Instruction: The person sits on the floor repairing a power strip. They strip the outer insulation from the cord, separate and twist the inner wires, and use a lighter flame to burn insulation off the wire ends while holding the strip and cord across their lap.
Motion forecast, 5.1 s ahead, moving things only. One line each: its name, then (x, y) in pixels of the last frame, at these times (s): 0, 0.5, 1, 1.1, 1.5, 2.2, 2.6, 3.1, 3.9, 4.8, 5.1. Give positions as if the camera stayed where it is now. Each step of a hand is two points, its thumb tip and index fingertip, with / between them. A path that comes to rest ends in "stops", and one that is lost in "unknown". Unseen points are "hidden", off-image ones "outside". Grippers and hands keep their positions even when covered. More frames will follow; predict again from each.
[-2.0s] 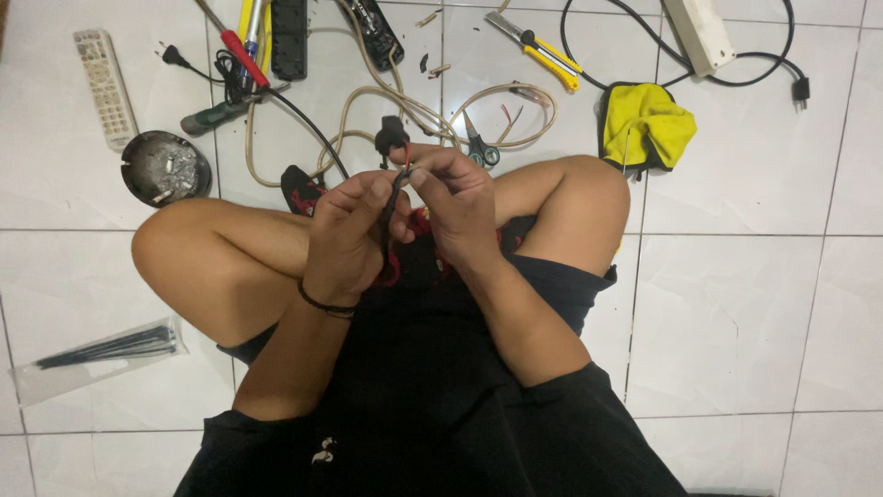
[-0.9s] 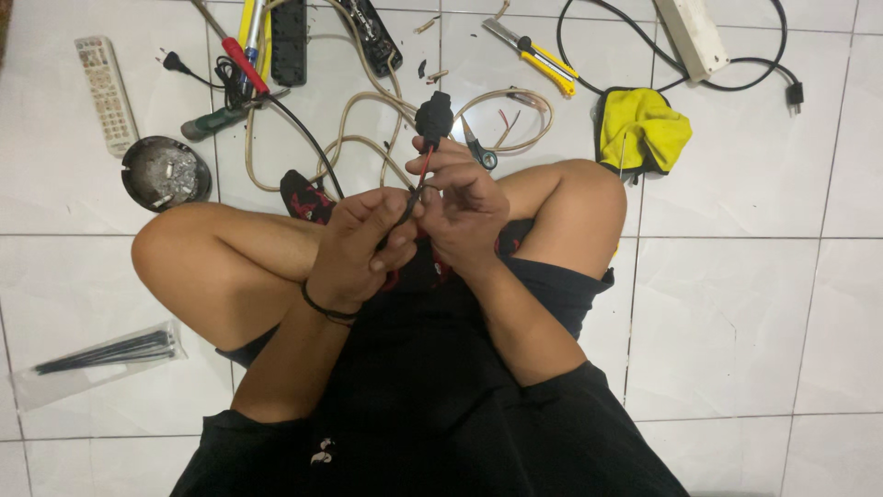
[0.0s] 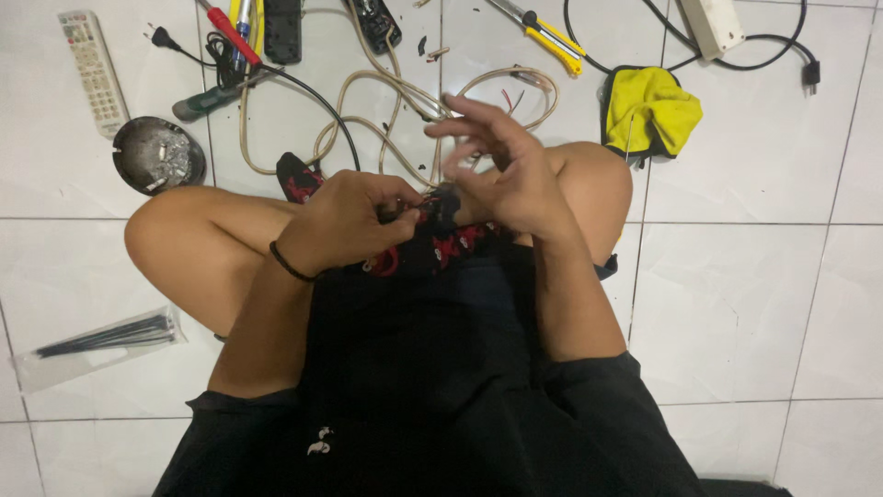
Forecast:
black plug with short wires: (440, 208) (454, 212) (473, 200) (473, 200) (468, 186) (497, 183) (474, 200) (377, 137) (415, 125) (393, 164) (408, 128)
thick black cable: (335, 117) (333, 114) (340, 113) (341, 113) (333, 103) (345, 123) (341, 115) (325, 110) (314, 113) (317, 112) (324, 115)
left hand: (412, 223)/(414, 212) (409, 209)/(392, 194) (405, 188)/(427, 200) (413, 190)/(424, 199) (381, 159)/(392, 159) (169, 157)/(197, 162) (420, 187)/(395, 156) (397, 161)/(379, 154) (381, 160)/(408, 163) (382, 175)/(395, 184) (393, 189)/(407, 189)
right hand: (451, 174)/(450, 104) (441, 198)/(447, 183) (446, 200)/(455, 188) (445, 202)/(453, 183) (428, 182)/(428, 173) (471, 146)/(467, 150) (444, 151)/(436, 154) (426, 151)/(420, 146) (417, 153)/(415, 148) (404, 166)/(408, 165) (411, 157)/(418, 160)

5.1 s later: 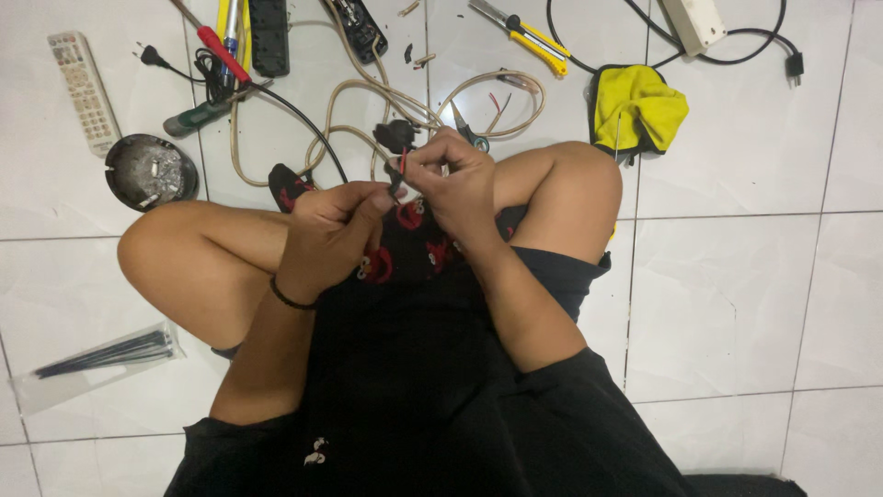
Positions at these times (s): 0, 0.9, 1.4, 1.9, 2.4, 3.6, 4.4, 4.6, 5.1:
black plug with short wires: (396, 135) (405, 191) (411, 222) (408, 189) (421, 220) (427, 197) hidden hidden hidden
left hand: (383, 196)/(398, 195) (399, 195)/(393, 181) (394, 194)/(403, 199) (390, 200)/(394, 188) (385, 203)/(379, 193) (350, 206)/(325, 200) (320, 246)/(304, 260) (320, 250)/(308, 262) (317, 259)/(297, 274)
right hand: (400, 164)/(408, 166) (413, 181)/(418, 176) (425, 207)/(429, 201) (420, 219)/(407, 204) (410, 200)/(402, 188) (383, 199)/(382, 201) (379, 202)/(377, 206) (383, 201)/(380, 205) (383, 213)/(382, 213)

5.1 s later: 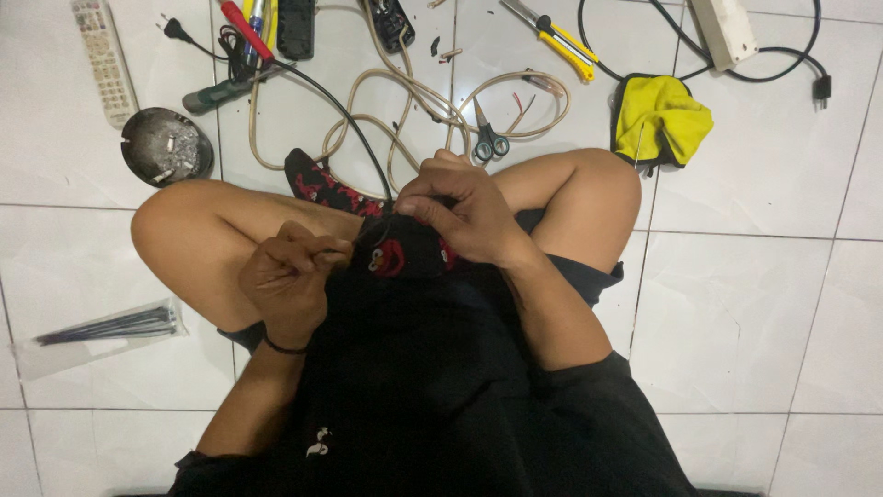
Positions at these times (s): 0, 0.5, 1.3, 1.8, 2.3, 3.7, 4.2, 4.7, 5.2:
black plug with short wires: hidden hidden hidden hidden hidden (388, 166) (372, 144) (395, 132) (447, 161)
thick black cable: (350, 119) (349, 118) (344, 118) (329, 119) (328, 126) (374, 89) (360, 86) (322, 71) (356, 103)
small green-handled scissors: (487, 135) (487, 135) (487, 135) (487, 135) (487, 135) (482, 139) (484, 135) (511, 131) (487, 222)
left hand: (331, 248)/(310, 262) (314, 232)/(295, 236) (431, 218)/(426, 204) (399, 216)/(407, 209) (373, 229)/(383, 222) (392, 188)/(406, 154) (408, 201)/(397, 129) (418, 205)/(414, 123) (432, 251)/(461, 167)
right hand: (402, 207)/(401, 207) (401, 205)/(399, 205) (453, 195)/(448, 194) (490, 179)/(489, 181) (492, 191)/(494, 192) (481, 150)/(495, 129) (469, 151)/(493, 126) (499, 156)/(491, 120) (521, 253)/(484, 224)

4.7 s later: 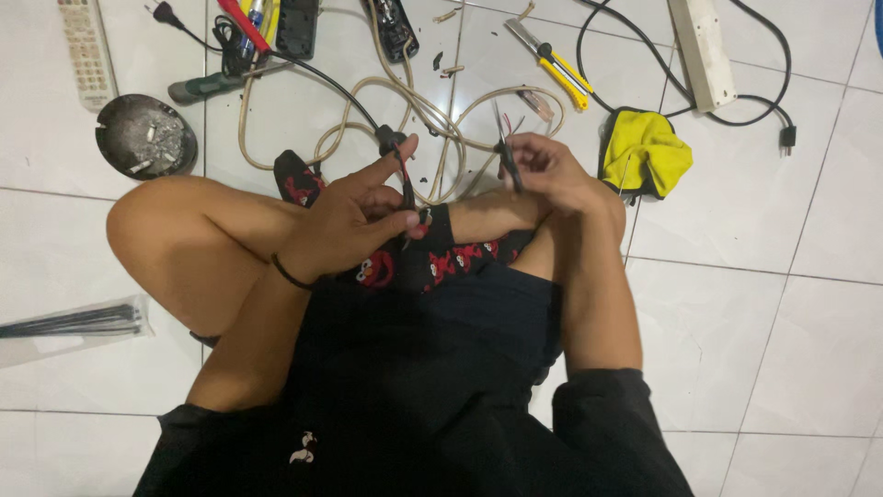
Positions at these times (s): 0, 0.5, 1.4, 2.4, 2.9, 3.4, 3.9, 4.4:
black plug with short wires: (389, 139) (439, 173) (446, 190) (436, 173) (439, 167) (446, 160) (438, 154) (428, 158)
thick black cable: (338, 87) (361, 112) (332, 118) (217, 147) (106, 156) (1, 165) (23, 165) (23, 165)
small green-handled scissors: (506, 152) (479, 241) (460, 256) (507, 131) (509, 119) stops
left hand: (414, 220)/(415, 138) (424, 266)/(459, 185) (425, 287)/(475, 218) (64, 101)/(45, 75) unknown
right hand: (494, 175)/(487, 139) (510, 273)/(476, 242) (491, 288)/(448, 255) (513, 132)/(522, 109) (416, 179)/(452, 152) (426, 174)/(451, 153) (419, 161)/(429, 135) (343, 162)/(338, 102)

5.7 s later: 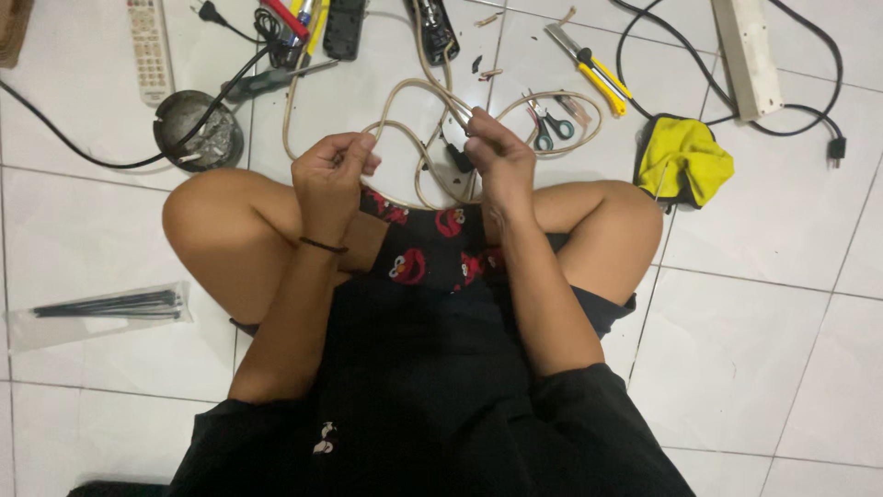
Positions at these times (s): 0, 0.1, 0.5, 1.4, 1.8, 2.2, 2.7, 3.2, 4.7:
black plug with short wires: (459, 159) (459, 159) (459, 159) (446, 162) (463, 157) (510, 144) (502, 137) (481, 142) (428, 191)
left hand: (377, 125)/(377, 120) (387, 129)/(387, 113) (464, 191)/(459, 130) (455, 115)/(451, 107) (435, 128)/(434, 129) (417, 126)/(417, 118) (445, 131)/(435, 130) (440, 128)/(440, 107) (458, 150)/(460, 142)
right hand: (471, 118)/(472, 103) (470, 113)/(475, 99) (455, 147)/(437, 102) (423, 161)/(442, 134) (444, 162)/(455, 137) (488, 135)/(487, 126) (472, 129)/(483, 108) (453, 142)/(470, 112) (439, 140)/(435, 128)

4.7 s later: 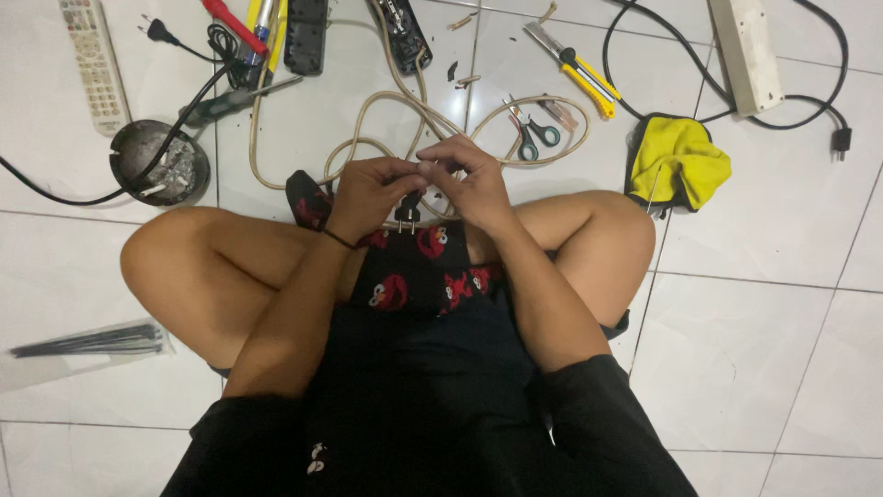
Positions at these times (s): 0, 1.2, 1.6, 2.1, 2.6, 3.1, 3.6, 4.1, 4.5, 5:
black plug with short wires: (407, 210) (413, 193) (421, 178) (425, 187) (428, 186) (405, 152) (398, 125) (395, 125) (401, 135) (403, 129)
beige power strip cord: (404, 101) (404, 101) (404, 101) (404, 101) (404, 101) (404, 101) (404, 101) (434, 117) stops
left hand: (435, 166)/(438, 156) (414, 136)/(423, 114) (461, 178)/(452, 125) (402, 121)/(396, 112) (447, 215)/(458, 198) (419, 97)/(424, 104) (431, 66)/(437, 72) (431, 73)/(437, 92) (437, 89)/(437, 101) (427, 71)/(430, 82)
right hand: (414, 158)/(409, 145) (426, 129)/(423, 124) (433, 123)/(433, 112) (461, 112)/(471, 112) (464, 113)/(472, 133) (451, 96)/(457, 114) (504, 42)/(508, 20) (438, 95)/(432, 97) (424, 96)/(422, 90) (423, 96)/(419, 89)

